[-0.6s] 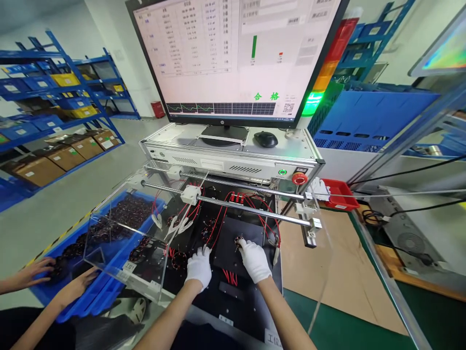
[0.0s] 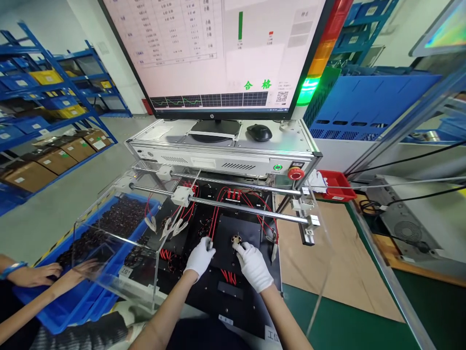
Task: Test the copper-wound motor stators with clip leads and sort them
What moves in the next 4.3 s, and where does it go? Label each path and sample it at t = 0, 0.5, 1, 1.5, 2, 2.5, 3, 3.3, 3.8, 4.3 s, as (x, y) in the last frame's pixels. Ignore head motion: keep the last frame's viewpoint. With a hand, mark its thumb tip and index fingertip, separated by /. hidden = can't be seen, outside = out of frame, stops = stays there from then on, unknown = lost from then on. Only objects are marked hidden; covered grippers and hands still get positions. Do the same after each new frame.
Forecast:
white clip with red leads: (210, 245) (223, 242) (224, 242) (223, 242) hidden hidden hidden hidden hidden (232, 246)
white clip with red leads: (275, 253) (275, 253) (275, 253) (273, 233) (265, 236) (247, 242) (247, 244) (247, 244) (247, 244) (241, 239)
left hand: (213, 250)/(212, 242) (223, 232)/(218, 230) (228, 233)/(221, 231) (224, 233)/(215, 220) (233, 249)/(238, 250) (236, 251)/(237, 251) (237, 248)/(238, 251) (236, 249)/(238, 251) (237, 246)/(240, 247) (237, 231)/(239, 224)
right hand: (239, 252)/(232, 245) (239, 253)/(231, 243) (239, 254)/(231, 243) (268, 240)/(269, 227) (259, 236)/(262, 231) (246, 231)/(250, 232) (246, 235)/(250, 237) (246, 235)/(250, 237) (244, 235)/(249, 236) (270, 247)/(272, 243)

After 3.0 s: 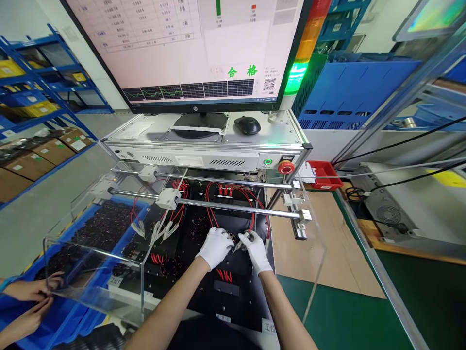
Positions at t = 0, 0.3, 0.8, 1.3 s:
left hand: (230, 247)/(232, 249) (230, 247)/(232, 249) (230, 244)/(234, 244) (230, 230)/(232, 222)
right hand: (239, 233)/(243, 233) (239, 233)/(244, 234) (237, 232)/(242, 233) (263, 241)/(265, 237)

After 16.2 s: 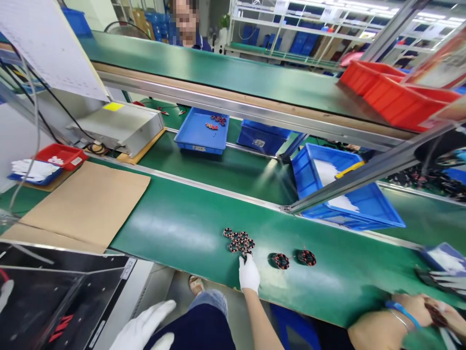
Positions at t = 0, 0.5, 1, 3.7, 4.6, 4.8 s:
copper-wound motor stator: (245, 254) (113, 348) hidden outside stops
right hand: (244, 257)/(245, 256) outside unknown

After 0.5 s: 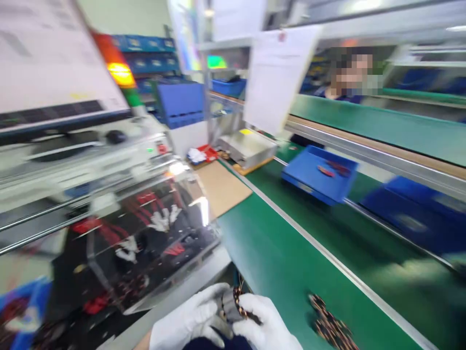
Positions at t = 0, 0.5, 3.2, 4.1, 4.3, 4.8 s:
copper-wound motor stator: (233, 304) outside (75, 269) stops
white clip with red leads: hidden outside (46, 286) (49, 285) (39, 287) (61, 278)
white clip with red leads: hidden (40, 280) (86, 262) (83, 268) (84, 259) (69, 269)
left hand: (213, 302)/(228, 286) outside/(68, 317) (49, 271)/(47, 279) (39, 285)/(29, 285) (71, 264)/(73, 256) (49, 264)/(65, 260)
right hand: (234, 321)/(229, 310) (30, 346)/(41, 317) (74, 249)/(91, 248) (73, 258)/(90, 256) (70, 259)/(87, 255) (119, 253)/(123, 254)

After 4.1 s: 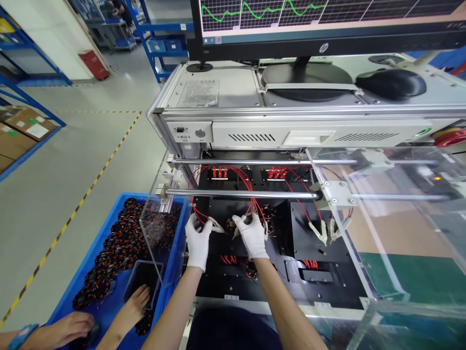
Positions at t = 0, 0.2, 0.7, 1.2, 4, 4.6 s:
white clip with red leads: (216, 227) (210, 224) (225, 228) (225, 228) hidden hidden
white clip with red leads: (265, 230) (265, 230) (264, 226) (242, 230) hidden hidden
left hand: (209, 220)/(198, 212) (238, 222)/(232, 209) (226, 213)/(225, 209) (227, 214)/(224, 209) (322, 204)/(313, 206) (309, 259)/(297, 242)
right hand: (235, 214)/(243, 218) (235, 215)/(240, 216) (259, 228)/(257, 228) (245, 212)/(254, 221) (319, 207)/(313, 202) (338, 227)/(338, 217)

